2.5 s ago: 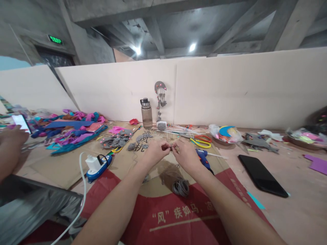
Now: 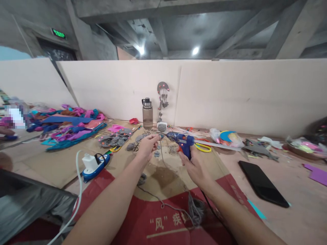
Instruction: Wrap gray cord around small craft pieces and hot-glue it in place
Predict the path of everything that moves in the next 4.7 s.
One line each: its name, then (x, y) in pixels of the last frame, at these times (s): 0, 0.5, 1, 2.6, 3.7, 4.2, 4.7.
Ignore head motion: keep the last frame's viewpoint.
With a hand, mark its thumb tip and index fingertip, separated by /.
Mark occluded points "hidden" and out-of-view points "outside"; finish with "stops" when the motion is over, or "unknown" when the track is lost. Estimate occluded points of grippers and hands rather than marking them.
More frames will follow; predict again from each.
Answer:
blue hot glue gun: (183, 142) (182, 143) (182, 144) (202, 162) (206, 164) stops
small gray cord-wrapped craft piece: (161, 136) (163, 137) (163, 139) (163, 138) (167, 141) stops
left hand: (163, 137)/(160, 139) (164, 138)/(161, 141) (165, 139)/(162, 141) (162, 139)/(162, 140) (166, 141)/(166, 142) stops
right hand: (181, 152)/(180, 147) (181, 153)/(179, 144) (181, 154)/(179, 148) (204, 158)/(209, 161) (170, 144)/(171, 148) (170, 145)/(172, 143) (170, 143)/(171, 146)

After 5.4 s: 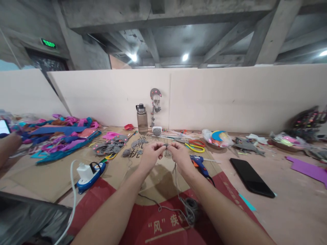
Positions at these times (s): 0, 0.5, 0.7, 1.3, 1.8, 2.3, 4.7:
blue hot glue gun: (198, 163) (198, 163) (198, 163) (198, 163) (198, 163) (198, 163) (179, 145)
small gray cord-wrapped craft piece: (167, 146) (169, 150) (165, 151) (165, 150) (169, 150) (167, 152) (158, 143)
left hand: (167, 147)/(166, 147) (169, 150)/(168, 152) (167, 151)/(166, 153) (165, 149)/(163, 152) (166, 151)/(167, 148) (166, 154)/(167, 156) (158, 144)/(155, 147)
right hand: (168, 145)/(169, 148) (170, 150)/(170, 151) (169, 151)/(169, 152) (168, 150)/(167, 150) (173, 151)/(171, 151) (170, 152)/(168, 153) (177, 153)/(176, 145)

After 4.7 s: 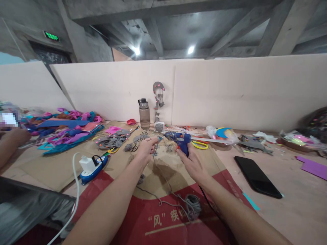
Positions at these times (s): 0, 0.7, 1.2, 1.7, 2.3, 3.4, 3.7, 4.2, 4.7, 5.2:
blue hot glue gun: (182, 141) (178, 143) (177, 143) (186, 141) (201, 160) stops
small gray cord-wrapped craft piece: (159, 138) (160, 139) (161, 140) (158, 138) (165, 141) (167, 142) stops
left hand: (160, 139)/(157, 142) (162, 140)/(159, 143) (161, 140)/(159, 143) (159, 138)/(157, 140) (164, 142)/(165, 142) (166, 142)/(165, 143) (167, 142)/(166, 143) (166, 144)/(167, 143) (167, 145)/(168, 146) (165, 143)/(165, 144)
right hand: (179, 149)/(178, 141) (176, 152)/(175, 143) (177, 152)/(175, 144) (183, 149)/(183, 146) (181, 144)/(184, 146) (170, 143)/(170, 146) (171, 144)/(172, 146) (172, 144)/(171, 145) (171, 143)/(170, 143) (169, 145)/(169, 147)

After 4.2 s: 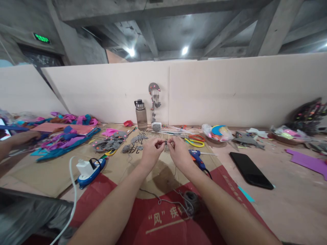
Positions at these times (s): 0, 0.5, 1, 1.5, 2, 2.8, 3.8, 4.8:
blue hot glue gun: (197, 157) (197, 157) (197, 157) (197, 157) (197, 157) (197, 157) (197, 157) (190, 155)
small gray cord-wrapped craft piece: (167, 143) (166, 144) (164, 143) (165, 142) (168, 144) (166, 146) (163, 146) (146, 130)
left hand: (163, 143)/(165, 143) (164, 144)/(165, 145) (162, 143)/(163, 144) (163, 142)/(163, 143) (167, 144)/(166, 145) (167, 144)/(165, 147) (163, 145)/(163, 147) (147, 132)/(147, 133)
right hand: (169, 143)/(168, 144) (168, 142)/(167, 143) (166, 144)/(166, 147) (166, 143)/(168, 146) (168, 144)/(171, 146) (169, 147)/(168, 145) (169, 148)/(168, 149) (194, 162)/(196, 162)

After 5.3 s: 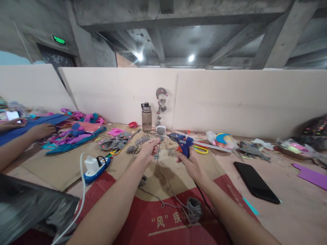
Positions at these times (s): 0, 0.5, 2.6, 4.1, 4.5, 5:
blue hot glue gun: (183, 142) hidden hidden (205, 164) stops
small gray cord-wrapped craft piece: (161, 139) (163, 141) (165, 142) (170, 145) stops
left hand: (162, 139)/(160, 142) (164, 140)/(163, 144) (165, 143)/(163, 144) (170, 145)/(167, 144) stops

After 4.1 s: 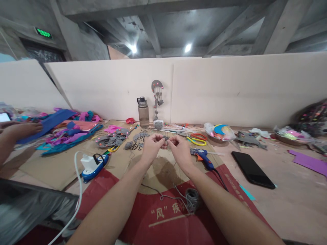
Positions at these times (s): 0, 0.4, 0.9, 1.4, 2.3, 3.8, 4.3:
small gray cord-wrapped craft piece: (167, 139) (168, 139) (166, 139) (166, 139) (170, 144) (171, 148) (158, 138)
left hand: (167, 139)/(164, 138) (168, 139)/(166, 139) (166, 139)/(165, 139) (166, 138)/(164, 141) (170, 144)/(170, 144) (169, 150)/(169, 151) (156, 139)/(157, 139)
right hand: (169, 141)/(169, 143) (170, 140)/(168, 142) (168, 141)/(167, 145) (167, 140)/(168, 145) (170, 145)/(172, 145) (172, 147)/(172, 150) (170, 145)/(170, 149)

